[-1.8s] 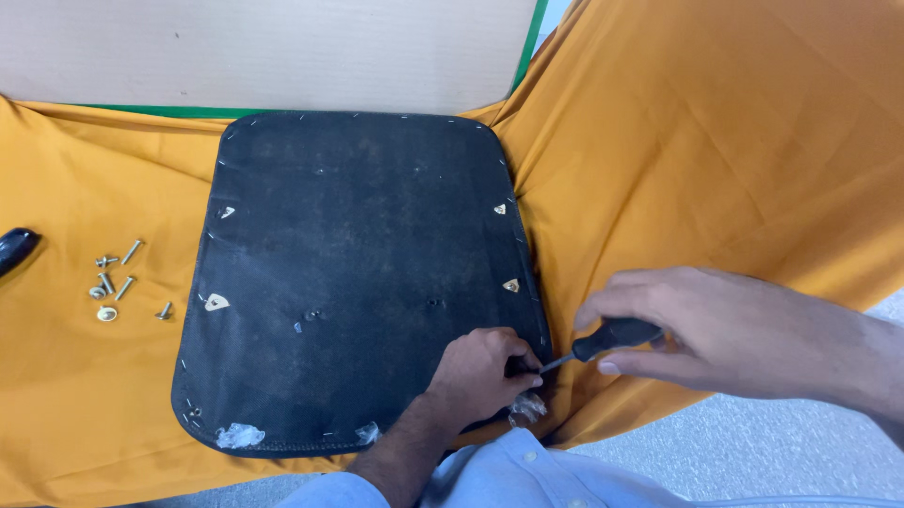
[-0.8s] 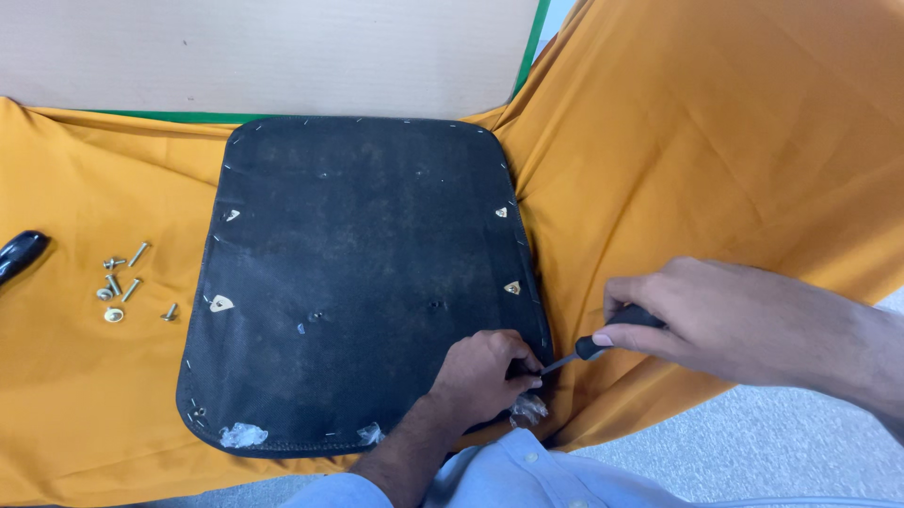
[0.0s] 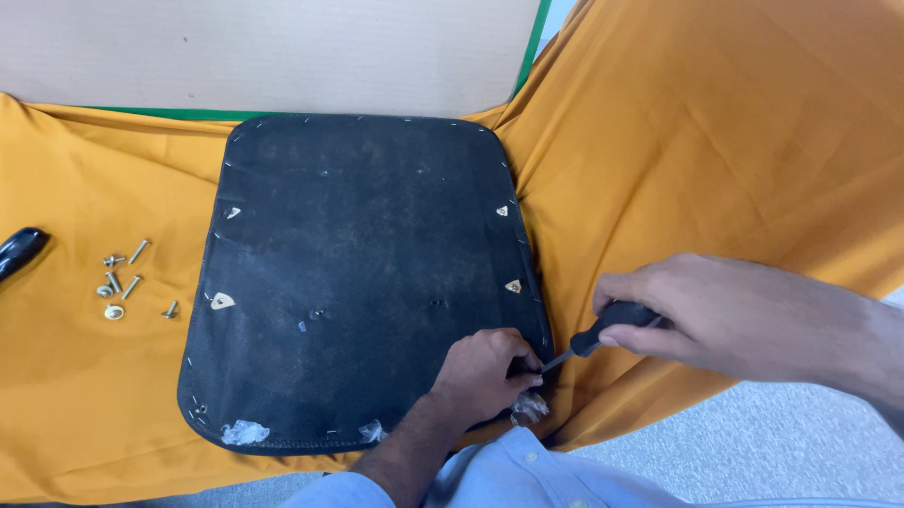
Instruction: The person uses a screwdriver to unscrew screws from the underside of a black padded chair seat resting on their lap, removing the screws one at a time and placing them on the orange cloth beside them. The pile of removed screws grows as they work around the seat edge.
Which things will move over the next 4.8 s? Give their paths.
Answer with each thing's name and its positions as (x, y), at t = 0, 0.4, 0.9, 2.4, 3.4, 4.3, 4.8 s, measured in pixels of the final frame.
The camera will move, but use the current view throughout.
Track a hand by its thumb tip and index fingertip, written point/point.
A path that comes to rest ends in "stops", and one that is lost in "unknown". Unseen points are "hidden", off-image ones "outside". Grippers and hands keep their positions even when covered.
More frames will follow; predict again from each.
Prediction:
right hand: (625, 342)/(638, 338) (619, 335)/(645, 322) (623, 344)/(642, 336) (620, 328)/(650, 324) (637, 337)/(643, 327) (584, 354)/(570, 337) (610, 343)/(606, 313)

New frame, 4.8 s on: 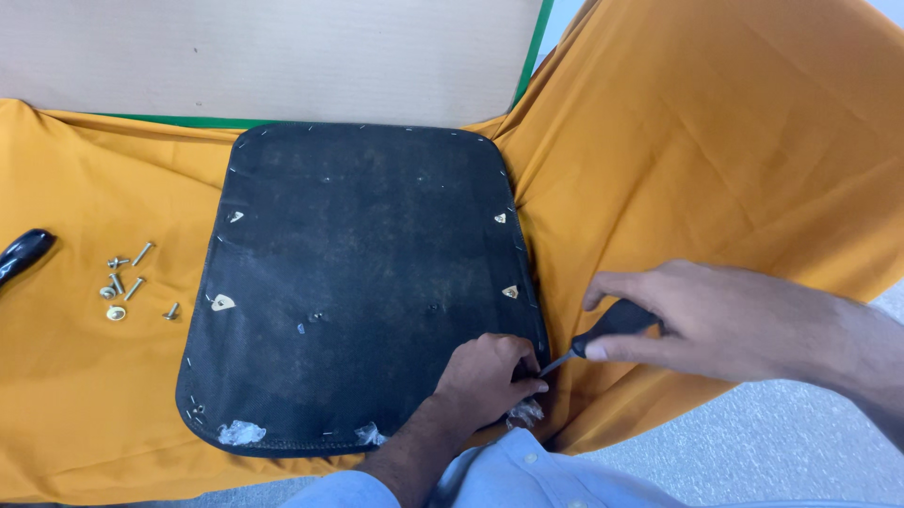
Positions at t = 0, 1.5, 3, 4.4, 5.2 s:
right hand: (605, 347)/(601, 317) (610, 335)/(609, 327) (607, 318)/(632, 319) (590, 348)/(572, 341) (628, 339)/(640, 326)

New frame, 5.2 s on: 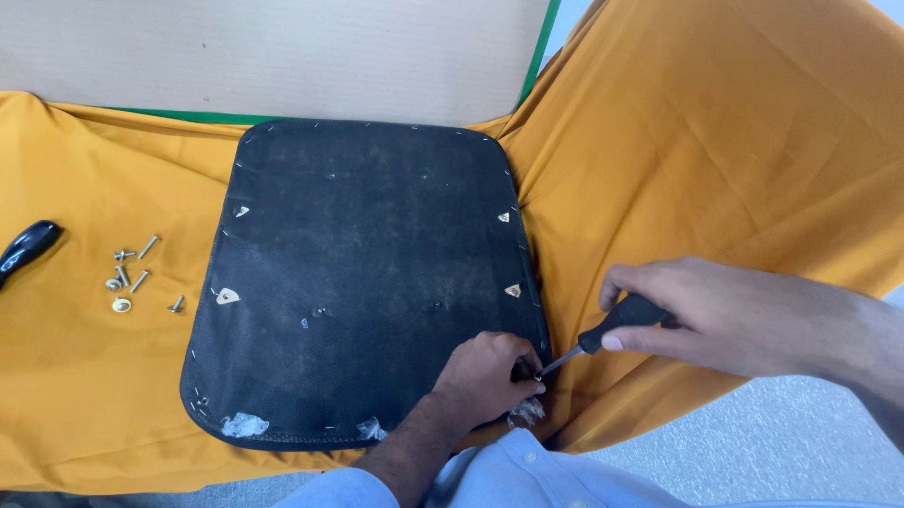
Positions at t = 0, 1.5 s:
black-handled screwdriver: (603, 332) (582, 319)
right hand: (630, 340)/(643, 328) (564, 271)/(557, 261)

